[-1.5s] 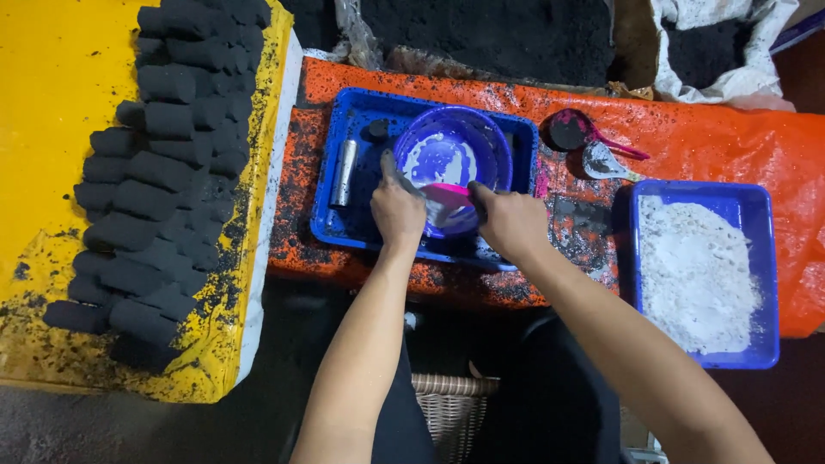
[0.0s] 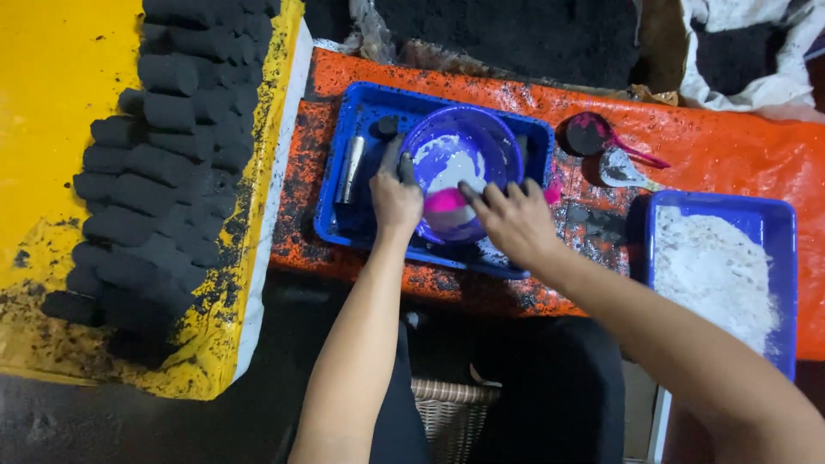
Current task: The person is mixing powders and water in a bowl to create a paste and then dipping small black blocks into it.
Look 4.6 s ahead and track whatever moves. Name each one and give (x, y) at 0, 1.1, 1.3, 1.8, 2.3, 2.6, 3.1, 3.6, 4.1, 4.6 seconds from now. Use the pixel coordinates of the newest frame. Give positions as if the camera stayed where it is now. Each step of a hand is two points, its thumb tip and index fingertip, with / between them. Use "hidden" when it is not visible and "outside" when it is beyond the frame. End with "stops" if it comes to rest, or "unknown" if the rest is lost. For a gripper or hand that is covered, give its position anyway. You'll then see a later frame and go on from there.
purple plastic bowl: (460, 171) (443, 170) (444, 171) (450, 169) (451, 169) (451, 170) (453, 172) (448, 169) stops
pink plastic rice paddle: (462, 198) (479, 194) (471, 199) (449, 193) (478, 178) (460, 191) (491, 174) (452, 194) (462, 180) (475, 163)
left hand: (406, 158)/(409, 141) (386, 162)/(385, 145) (386, 162)/(386, 149) (393, 162)/(389, 146) (394, 160)/(390, 145) (395, 163)/(391, 147) (397, 163)/(395, 147) (391, 168)/(388, 155) (399, 160)/(390, 149) (391, 159)/(385, 149)
right hand: (484, 205)/(473, 197) (492, 223)/(481, 194) (484, 223)/(474, 205) (463, 216)/(457, 204) (507, 203)/(488, 171) (472, 225)/(463, 208) (512, 208)/(503, 187) (462, 216)/(459, 203) (456, 204)/(454, 188) (519, 186)/(491, 157)

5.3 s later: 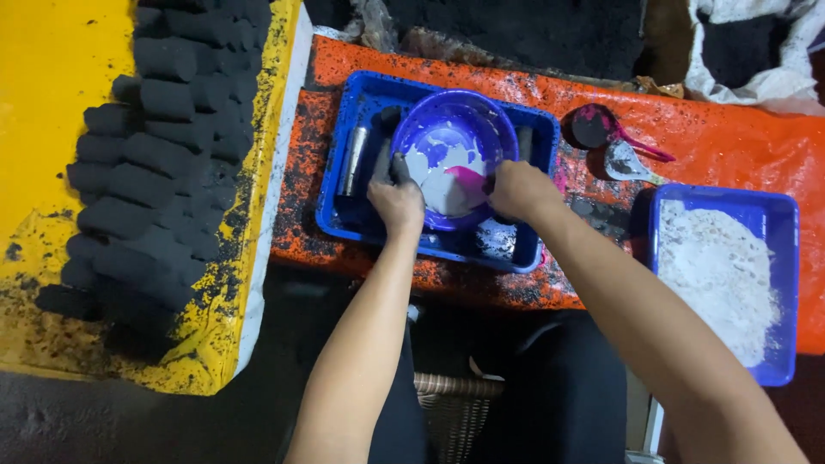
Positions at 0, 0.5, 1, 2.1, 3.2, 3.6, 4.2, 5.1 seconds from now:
pink plastic rice paddle: (477, 184) (461, 180) (509, 138) (443, 178) (462, 197) (468, 176) (468, 203) (460, 193)
left hand: (397, 153)/(392, 139) (403, 153)/(401, 138) (403, 165)/(400, 157) (402, 154)/(397, 144) (405, 154)/(402, 140) (407, 152)/(406, 138) (401, 149)/(403, 135) (394, 156)/(394, 146)
right hand: (494, 199)/(500, 194) (458, 192)/(460, 191) (524, 160)/(516, 139) (467, 192)/(455, 185) (483, 211)/(473, 206) (489, 188)/(478, 179) (492, 218)/(484, 210) (472, 206)/(474, 204)

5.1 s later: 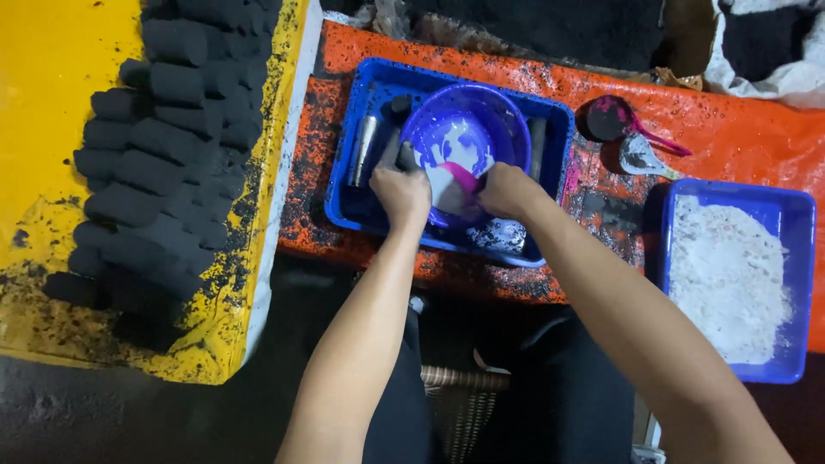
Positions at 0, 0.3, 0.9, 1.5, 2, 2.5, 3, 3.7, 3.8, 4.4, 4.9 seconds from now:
pink plastic rice paddle: (469, 184) (460, 173) (526, 118) (505, 148) (512, 167) (469, 171) (467, 148) (501, 140) (497, 142) (505, 158) (463, 176)
left hand: (403, 145)/(403, 134) (401, 146)/(404, 140) (403, 148)/(407, 143) (408, 143)/(407, 135) (417, 142)/(419, 131) (411, 153)/(410, 138) (398, 144)/(398, 136) (415, 144)/(412, 131) stops
right hand: (481, 197)/(483, 196) (472, 184)/(473, 198) (544, 153)/(528, 130) (541, 160)/(523, 155) (544, 174)/(541, 188) (486, 186)/(490, 182) (471, 165)/(468, 157) (533, 150)/(515, 140) (529, 146)/(509, 137) (535, 166)/(531, 181) (477, 194)/(478, 194)

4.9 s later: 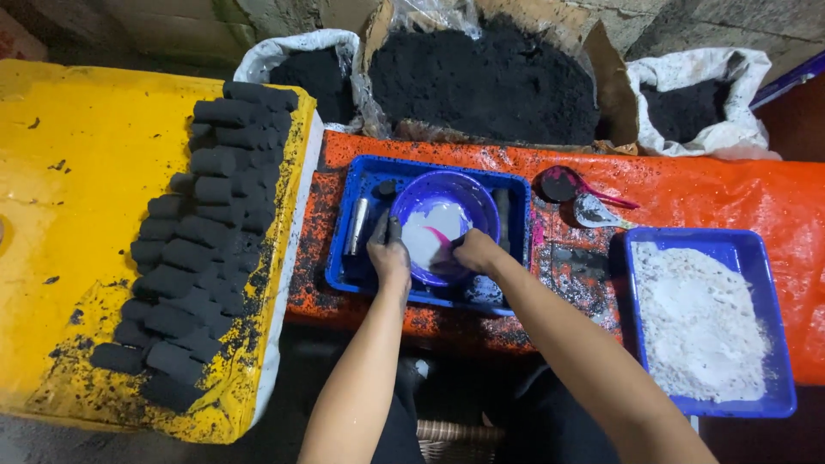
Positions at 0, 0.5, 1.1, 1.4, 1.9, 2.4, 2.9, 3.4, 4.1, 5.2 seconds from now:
pink plastic rice paddle: (443, 241) (455, 215) (442, 211) (461, 197) (476, 228) (443, 237) (454, 215) (475, 200) (454, 197) (433, 228)
right hand: (456, 255)/(458, 255) (468, 234)/(456, 217) (477, 216)/(460, 210) (485, 202)/(474, 199) (499, 236)/(498, 242) (451, 248)/(455, 251) (462, 240)/(455, 231) (505, 216)/(490, 203) (480, 211)/(468, 198) (455, 249)/(448, 239)

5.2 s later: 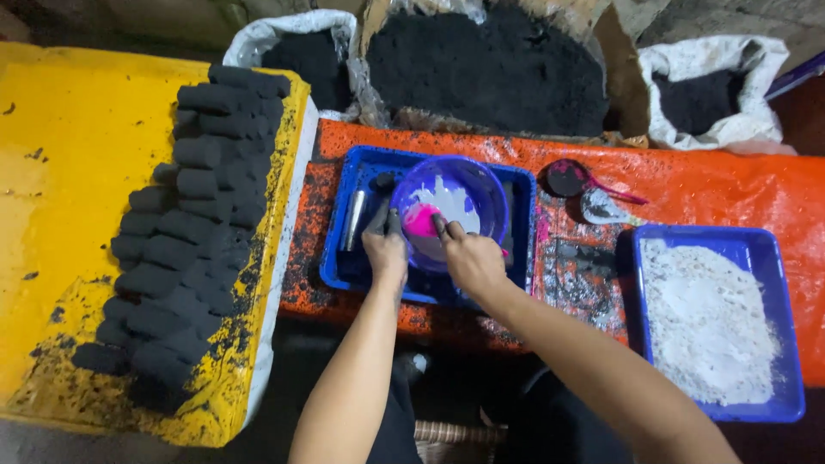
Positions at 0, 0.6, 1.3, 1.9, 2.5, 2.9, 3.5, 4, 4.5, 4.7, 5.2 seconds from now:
pink plastic rice paddle: (431, 224) (434, 225) (470, 237) (488, 205) (455, 245) (465, 192) (442, 243) (468, 207) (464, 217) (472, 185) (448, 246)
right hand: (455, 247)/(446, 236) (459, 233)/(453, 233) (487, 270)/(482, 243) (493, 232)/(492, 221) (481, 271)/(465, 242) (482, 223)/(477, 195) (472, 249)/(455, 240) (489, 224)/(478, 209) (487, 251)/(478, 221) (493, 211)/(482, 186) (475, 269)/(460, 241)

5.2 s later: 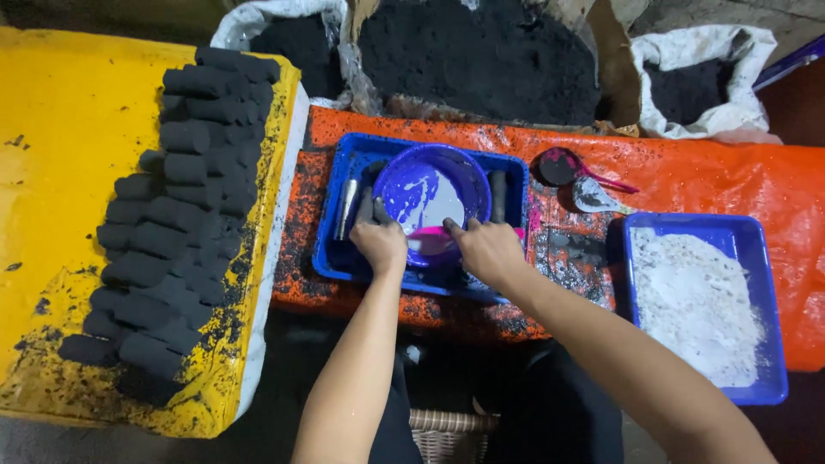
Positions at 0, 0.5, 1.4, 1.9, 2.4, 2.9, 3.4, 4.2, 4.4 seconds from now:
pink plastic rice paddle: (442, 235) (464, 195) (428, 219) (473, 169) (466, 159) (461, 179) (467, 202) (426, 214) (428, 200)
left hand: (379, 203)/(386, 201) (383, 202)/(380, 190) (376, 202)/(375, 191) (377, 208)/(383, 205) (375, 198)/(373, 190) (386, 209)/(386, 200) (383, 196)/(382, 184) (375, 198)/(373, 190) (371, 198)/(367, 191)
right hand: (469, 258)/(454, 230) (481, 203)/(486, 204) (429, 222)/(428, 227) (492, 197)/(482, 185) (497, 166)/(476, 144) (485, 179)/(479, 180) (495, 208)/(496, 214) (426, 221)/(427, 218) (433, 211)/(430, 203)

